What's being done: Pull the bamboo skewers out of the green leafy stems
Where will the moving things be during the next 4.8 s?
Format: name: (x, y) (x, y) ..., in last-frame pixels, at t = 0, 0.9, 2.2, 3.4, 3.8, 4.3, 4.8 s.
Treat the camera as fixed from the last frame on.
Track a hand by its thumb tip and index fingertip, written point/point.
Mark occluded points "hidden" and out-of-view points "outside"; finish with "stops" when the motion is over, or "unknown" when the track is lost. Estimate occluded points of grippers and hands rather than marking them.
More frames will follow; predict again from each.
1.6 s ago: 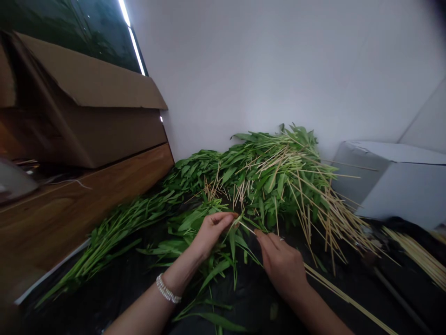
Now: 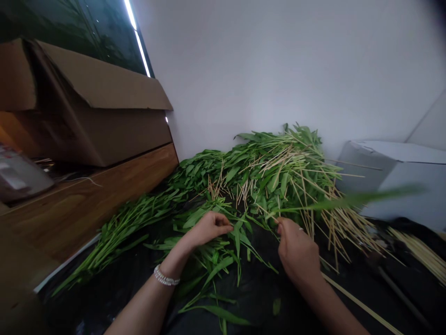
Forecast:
bamboo skewer: (286, 230) (271, 239) (271, 245) (264, 248) (265, 249) (263, 252) (264, 253)
green leafy stem: (338, 203) (301, 224) (281, 210) (262, 221) (263, 221) hidden hidden
green leafy stem: (236, 234) (221, 234) (231, 237) (233, 236) (233, 237) (232, 238) (229, 238)
left hand: (234, 229)/(232, 232) (233, 212)/(236, 211) (238, 215)/(240, 212) (239, 214)/(239, 210) (240, 217)/(241, 213) (237, 213)/(240, 216) (239, 219)/(238, 219)
right hand: (283, 227)/(276, 223) (266, 237)/(259, 232) (264, 239)/(256, 240) (251, 238)/(242, 239) (251, 239)/(243, 241) stops

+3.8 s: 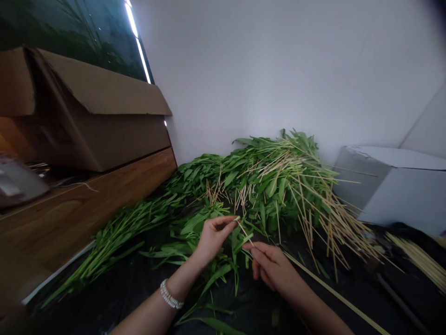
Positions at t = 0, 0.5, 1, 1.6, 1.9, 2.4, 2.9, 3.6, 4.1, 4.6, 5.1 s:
bamboo skewer: (263, 257) (261, 260) (262, 260) (263, 262) (263, 260) (286, 231) (283, 234) (278, 238) (271, 239) (256, 245) (259, 243)
green leafy stem: (261, 228) hidden hidden hidden hidden (257, 227) (323, 253) (285, 256) (273, 258) (235, 274) (236, 277)
green leafy stem: (231, 244) (230, 245) (227, 246) (228, 249) (227, 258) (250, 224) (320, 260) (282, 249) (249, 254) (224, 263) (221, 266)
green leafy stem: hidden hidden hidden hidden hidden hidden hidden (218, 249) (220, 227) (215, 234) (213, 242)
left hand: (239, 223)/(240, 219) (235, 219)/(239, 222) (237, 225)/(237, 226) (239, 230)/(238, 230) (249, 244)/(250, 240) (233, 224)/(234, 229) (221, 250)/(220, 249) (217, 252)/(221, 251) (221, 211)/(222, 208) (222, 210)/(225, 208) (229, 218)/(232, 214)
right hand: (249, 247)/(242, 248) (249, 249)/(241, 252) (250, 250)/(242, 251) (251, 252)/(242, 252) (249, 248)/(244, 261) (282, 226)/(276, 229) (280, 229)/(269, 231) (274, 231)/(267, 239) (271, 234)/(264, 234) (258, 248)/(250, 250) (261, 246)/(254, 249)

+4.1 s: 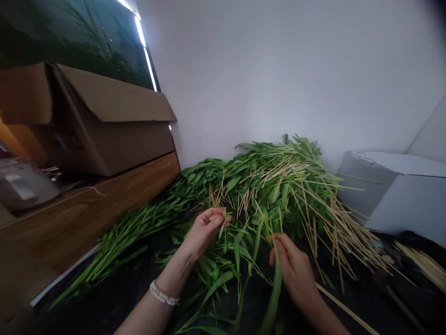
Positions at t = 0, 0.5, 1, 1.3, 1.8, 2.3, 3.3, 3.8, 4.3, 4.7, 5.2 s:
bamboo skewer: (275, 246) (259, 251) (262, 250) (262, 250) (263, 252) (261, 253) (264, 255) (261, 254) (300, 229) (299, 230) (305, 231)
green leafy stem: (276, 265) (238, 281) (239, 284) (234, 282) (233, 282) (231, 280) (232, 282) (232, 282) (271, 241) (273, 249) (301, 273)
green leafy stem: (252, 261) (226, 269) (224, 272) (223, 272) (223, 274) (222, 273) (221, 275) (221, 276) (257, 227) (258, 232) (261, 231)
green leafy stem: (223, 233) (218, 240) (216, 248) (215, 247) (217, 251) (216, 252) (219, 256) (222, 261) (255, 215) (254, 220) (264, 221)
left hand: (224, 217)/(225, 214) (225, 216)/(228, 213) (232, 224)/(235, 220) (230, 219)/(234, 217) (233, 225)/(235, 221) (234, 223)/(232, 223) (238, 227)/(236, 230) (244, 234)/(241, 237) (244, 260)/(247, 253) (230, 234)/(231, 235) (230, 251)/(231, 247)
right hand: (275, 241)/(267, 241) (261, 255)/(253, 257) (264, 253)/(257, 255) (263, 253)/(256, 255) (265, 254)/(257, 256) (264, 255)/(255, 256) (264, 258)/(256, 257) (264, 257)/(256, 258) (298, 238)/(291, 229) (299, 239)/(294, 231) (301, 235)/(296, 231)

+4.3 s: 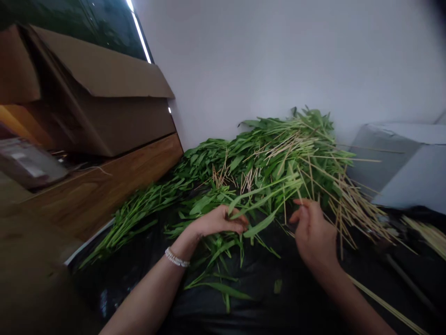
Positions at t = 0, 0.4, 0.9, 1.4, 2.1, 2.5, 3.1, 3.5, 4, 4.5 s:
bamboo skewer: (302, 203) (301, 204) (307, 204) (302, 203) (294, 203) (263, 221) (261, 224) stops
green leafy stem: (272, 214) (273, 221) (300, 242) (285, 234) (275, 228) (236, 250) (234, 250) (233, 248) (233, 250) (233, 252)
green leafy stem: (258, 202) (259, 207) (262, 206) (255, 198) (250, 208) (225, 244) (224, 244) (224, 242) (224, 243) (223, 246)
green leafy stem: (256, 191) (256, 196) (265, 196) (262, 191) (247, 198) (222, 234) (221, 236) stops
green leafy stem: hidden hidden hidden (223, 229) (222, 215) (218, 215) (219, 219) (217, 217) (217, 220) (218, 223)
left hand: (245, 231)/(248, 226) (232, 209)/(233, 210) (232, 225)/(233, 221) (235, 229)/(234, 225) (229, 197)/(229, 196) (227, 195)/(227, 190) (232, 200)/(233, 196) (232, 198)/(231, 195) (232, 199)/(232, 196) (236, 202)/(235, 200)
right hand: (300, 211)/(293, 203) (300, 212)/(295, 204) (303, 208)/(297, 205) (302, 208)/(296, 205) (293, 210)/(287, 208) (266, 226)/(258, 224) (263, 226)/(256, 229) stops

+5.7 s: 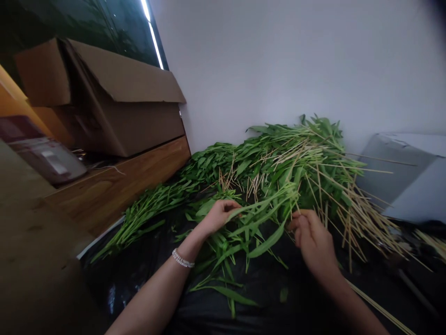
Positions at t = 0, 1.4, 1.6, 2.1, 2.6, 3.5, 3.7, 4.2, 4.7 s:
bamboo skewer: (299, 212) (265, 232) stops
green leafy stem: (277, 231) (244, 260) (244, 260) (244, 260) (243, 259) (240, 258) stops
green leafy stem: (261, 217) (233, 253) (234, 252) (234, 252) (233, 251) (230, 251) stops
green leafy stem: (258, 207) (227, 246) (227, 245) (228, 245) (227, 244) stops
green leafy stem: (256, 203) (225, 238) (225, 237) (226, 238) (226, 237) (224, 236) stops
green leafy stem: (233, 219) (226, 218) (227, 219) (228, 221) (227, 220) (226, 222) (226, 224) (225, 227) (222, 230)
left hand: (245, 209)/(245, 211) (239, 200)/(240, 197) (239, 201)/(240, 198) (242, 205)/(243, 201) (241, 201)/(241, 198) (244, 203)/(243, 201) (245, 206)/(242, 206) (246, 209)/(243, 211) (253, 221)/(253, 217)
right hand: (300, 217)/(293, 218) (268, 233)/(261, 236) (268, 232)/(261, 234) (270, 231)/(261, 232) stops

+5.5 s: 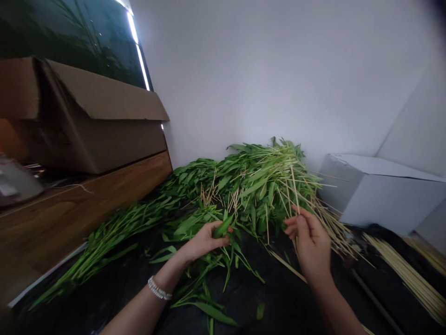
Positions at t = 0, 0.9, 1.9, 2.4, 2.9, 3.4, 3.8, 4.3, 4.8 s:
bamboo skewer: (297, 201) (322, 154) (308, 163) hidden hidden hidden hidden hidden hidden
green leafy stem: (265, 179) (254, 153) hidden hidden hidden hidden hidden hidden hidden
green leafy stem: (263, 173) (250, 146) hidden hidden hidden hidden hidden hidden hidden
green leafy stem: (263, 169) (248, 138) hidden hidden hidden hidden hidden hidden hidden
green leafy stem: (263, 166) (246, 123) hidden hidden hidden hidden hidden hidden hidden
green leafy stem: (265, 162) (242, 119) hidden hidden hidden hidden hidden hidden hidden
bamboo skewer: (307, 281) (307, 281) (307, 281) (312, 281) (310, 281) (237, 257) (251, 252) (249, 247) (260, 245)
left hand: (231, 242)/(233, 232) (231, 242)/(230, 235) (230, 238)/(229, 232) (226, 223)/(226, 214) (230, 237)/(231, 237) (216, 214)/(219, 212) (221, 230)/(221, 234) (218, 242)/(221, 242) (223, 226)/(224, 216)
right hand: (297, 217)/(292, 208) (328, 189)/(320, 176) (319, 175)/(309, 168) (308, 275)/(308, 283) (315, 271)/(306, 273) (222, 256)/(223, 259) (236, 247)/(243, 258) (240, 240)/(244, 248) (251, 236)/(250, 236)

